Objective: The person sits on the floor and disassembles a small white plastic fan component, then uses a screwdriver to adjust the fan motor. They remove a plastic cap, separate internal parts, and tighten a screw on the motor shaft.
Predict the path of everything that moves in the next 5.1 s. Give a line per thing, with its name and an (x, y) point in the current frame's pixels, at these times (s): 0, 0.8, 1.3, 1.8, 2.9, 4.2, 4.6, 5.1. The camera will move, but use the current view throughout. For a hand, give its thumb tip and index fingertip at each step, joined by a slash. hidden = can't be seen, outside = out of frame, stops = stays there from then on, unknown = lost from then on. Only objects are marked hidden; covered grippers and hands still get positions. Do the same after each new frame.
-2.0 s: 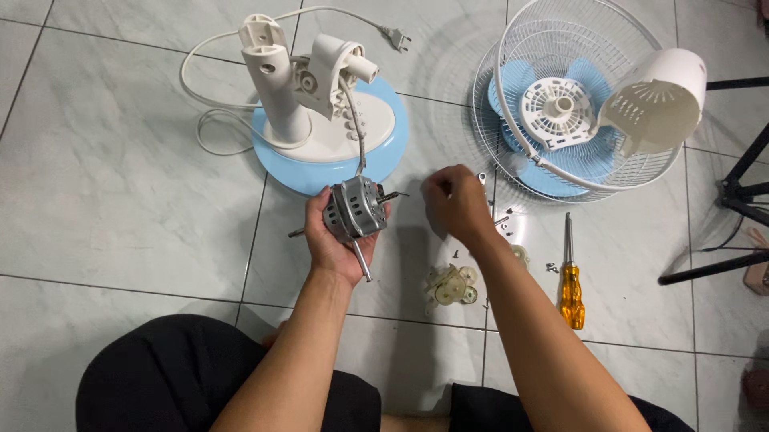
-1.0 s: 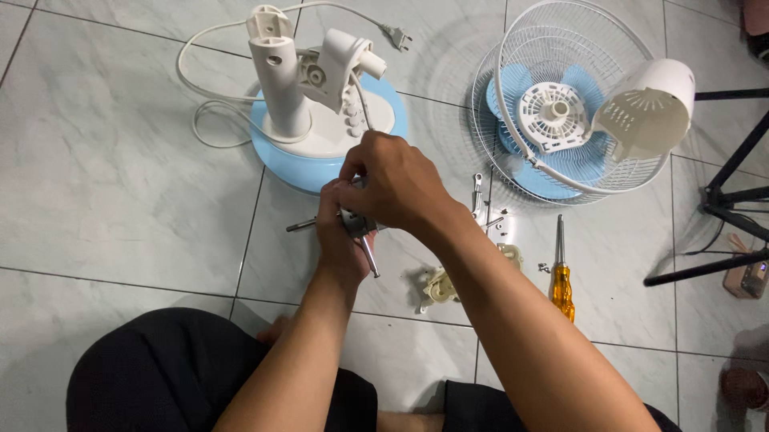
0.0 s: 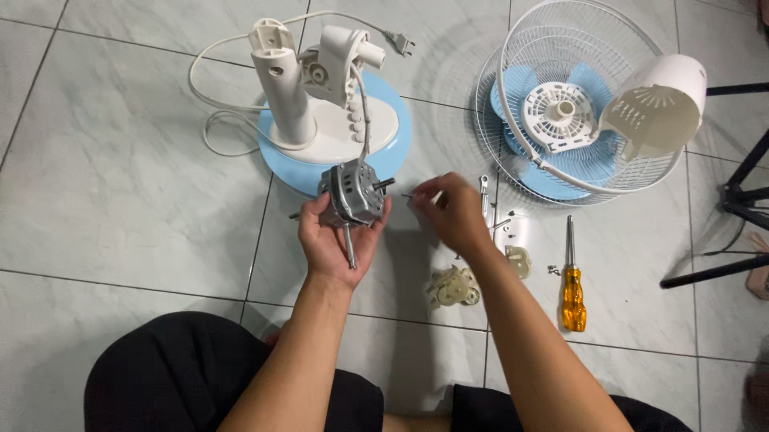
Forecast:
gray metal fan motor: (353, 194) (362, 187) (367, 187) (377, 182) (381, 175) stops
screwdriver with amber handle: (572, 278) (572, 278) (555, 265) (618, 273) (502, 232) (502, 218) stops
left hand: (321, 194)/(345, 173) (343, 197)/(347, 169) (328, 188)/(358, 164) (350, 194)/(366, 163) (357, 192)/(383, 166) (373, 206)/(382, 162) (377, 207)/(383, 162) (378, 206)/(379, 157)
right hand: (417, 200)/(420, 189) (433, 201)/(437, 188) (548, 279)/(582, 257) (607, 284)/(606, 277) (521, 242)/(500, 214) (509, 215)/(503, 206) (514, 220)/(503, 208) (515, 219)/(508, 207)

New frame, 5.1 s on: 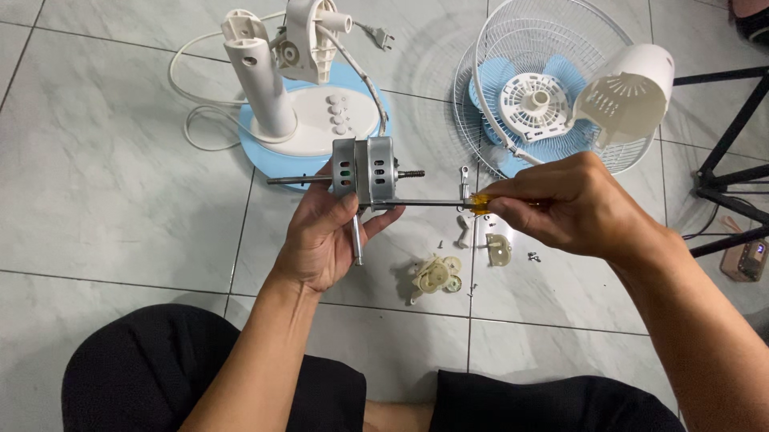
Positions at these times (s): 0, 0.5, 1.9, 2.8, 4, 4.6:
left hand: (357, 195)/(359, 148) (358, 195)/(358, 148) (353, 191)/(335, 135) (352, 192)/(338, 146) (357, 195)/(354, 150) (359, 197)/(354, 148)
right hand: (491, 206)/(485, 195) (485, 218)/(475, 214) (474, 213)/(484, 208) (465, 209)/(472, 207) (473, 213)/(479, 212) (475, 219)/(486, 220)

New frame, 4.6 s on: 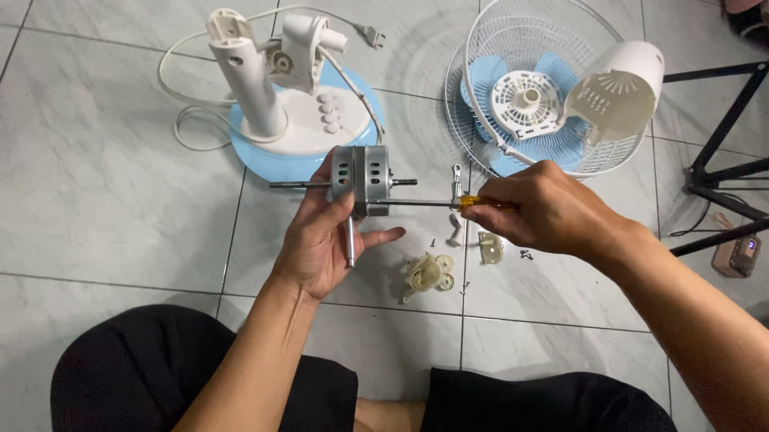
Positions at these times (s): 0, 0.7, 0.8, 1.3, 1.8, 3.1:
gray metal fan motor: (361, 180) (364, 181) (363, 181) (362, 182) (373, 180) (344, 175)
screwdriver with amber handle: (463, 203) (476, 212) (515, 207) (544, 228) (513, 229) (475, 230)
left hand: (352, 196)/(347, 146) (334, 189)/(369, 168) (325, 194)/(362, 172) (311, 195)/(359, 175) (304, 182)/(347, 150) (291, 162)/(334, 133)
right hand: (468, 217)/(479, 218) (492, 226)/(509, 226) (521, 223)/(535, 220) (551, 244)/(565, 248) (523, 246)/(522, 238) (485, 252)/(487, 241)

